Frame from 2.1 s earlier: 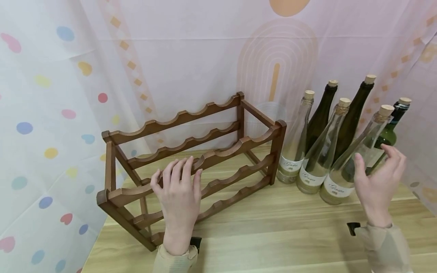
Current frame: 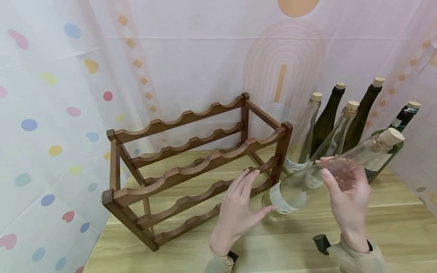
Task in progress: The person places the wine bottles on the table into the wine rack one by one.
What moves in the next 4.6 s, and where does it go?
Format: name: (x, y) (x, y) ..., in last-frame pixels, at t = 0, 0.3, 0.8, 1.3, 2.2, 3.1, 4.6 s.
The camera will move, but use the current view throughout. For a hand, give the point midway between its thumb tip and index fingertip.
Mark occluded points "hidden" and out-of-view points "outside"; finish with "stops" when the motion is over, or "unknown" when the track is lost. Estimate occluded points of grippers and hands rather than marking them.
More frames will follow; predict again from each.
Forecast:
clear corked wine bottle with white label: (320, 180) (316, 181) (315, 185) (304, 189) (292, 204) (300, 217) (299, 201)
left hand: (258, 189) (269, 199) (268, 197) (263, 199) (261, 204) (269, 213) (223, 183)
right hand: (315, 164) (306, 167) (307, 169) (308, 178) (320, 202) (325, 229) (324, 229)

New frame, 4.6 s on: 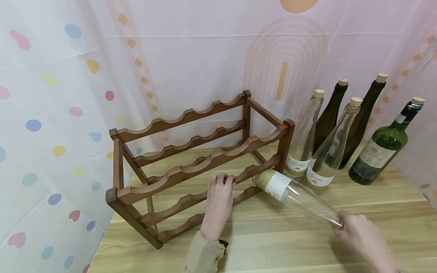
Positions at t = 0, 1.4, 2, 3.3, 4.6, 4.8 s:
clear corked wine bottle with white label: (302, 199) (263, 171) (257, 169) (252, 168) stops
right hand: (327, 226) (269, 202) (258, 197) (258, 195) stops

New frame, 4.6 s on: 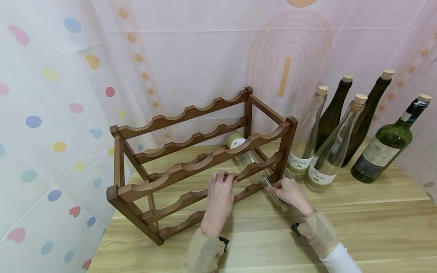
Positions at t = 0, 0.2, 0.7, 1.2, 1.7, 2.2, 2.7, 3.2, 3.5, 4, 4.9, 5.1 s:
clear corked wine bottle with white label: (335, 149) (335, 149) (335, 149) (335, 149) (335, 149) (335, 149) (335, 149) (335, 149) (339, 152) (350, 163) (308, 186) (299, 188)
left hand: (227, 178) (226, 178) (226, 178) (226, 178) (226, 178) (227, 178) (226, 178) (226, 178) (227, 177) (248, 177) (267, 195) (260, 193)
right hand: (260, 191) (259, 190) (263, 191) (263, 191) (263, 191) (266, 187) (330, 139) (323, 131) (330, 134) (344, 144) (307, 171) (300, 179)

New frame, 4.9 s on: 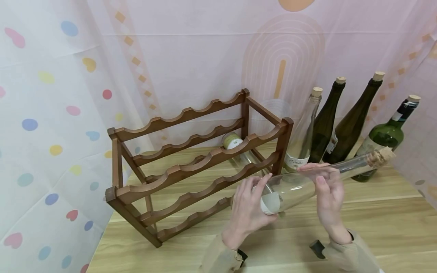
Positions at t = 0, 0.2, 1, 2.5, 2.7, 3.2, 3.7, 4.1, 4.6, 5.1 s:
clear corked wine bottle with white label: (304, 185) (295, 187) (287, 201) (279, 207) (273, 204) (255, 196) (242, 187) (234, 179) (227, 177) (228, 177)
left hand: (264, 195) (257, 193) (256, 199) (219, 180) stops
right hand: (303, 170) (296, 178) (304, 197) (297, 223) (291, 225) (268, 222) (247, 210) (237, 202) (230, 198) (233, 206)

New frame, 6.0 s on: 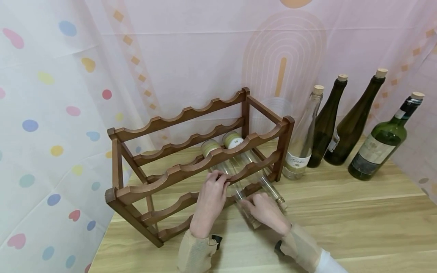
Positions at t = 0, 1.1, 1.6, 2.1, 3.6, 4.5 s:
clear corked wine bottle with white label: (303, 137) (303, 137) (314, 141) (331, 154) (278, 184) (272, 207)
left hand: (220, 180) (221, 180) (220, 179) (237, 176) (248, 193) (252, 206)
right hand: (236, 204) (290, 125) (302, 129) (317, 141) (295, 190) (297, 202)

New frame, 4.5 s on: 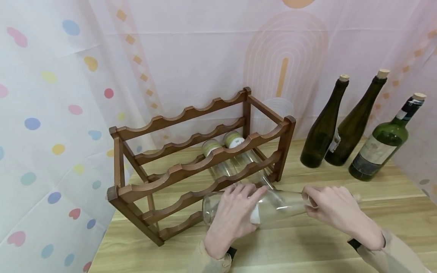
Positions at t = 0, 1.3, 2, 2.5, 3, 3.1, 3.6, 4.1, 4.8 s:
clear corked wine bottle with white label: (273, 206) (253, 219) (219, 212) (206, 197) (204, 191) stops
left hand: (253, 206) (199, 190) stops
right hand: (298, 202) (271, 228) (231, 237) (213, 225) (204, 213) (204, 211) (207, 209) (207, 217) (207, 220)

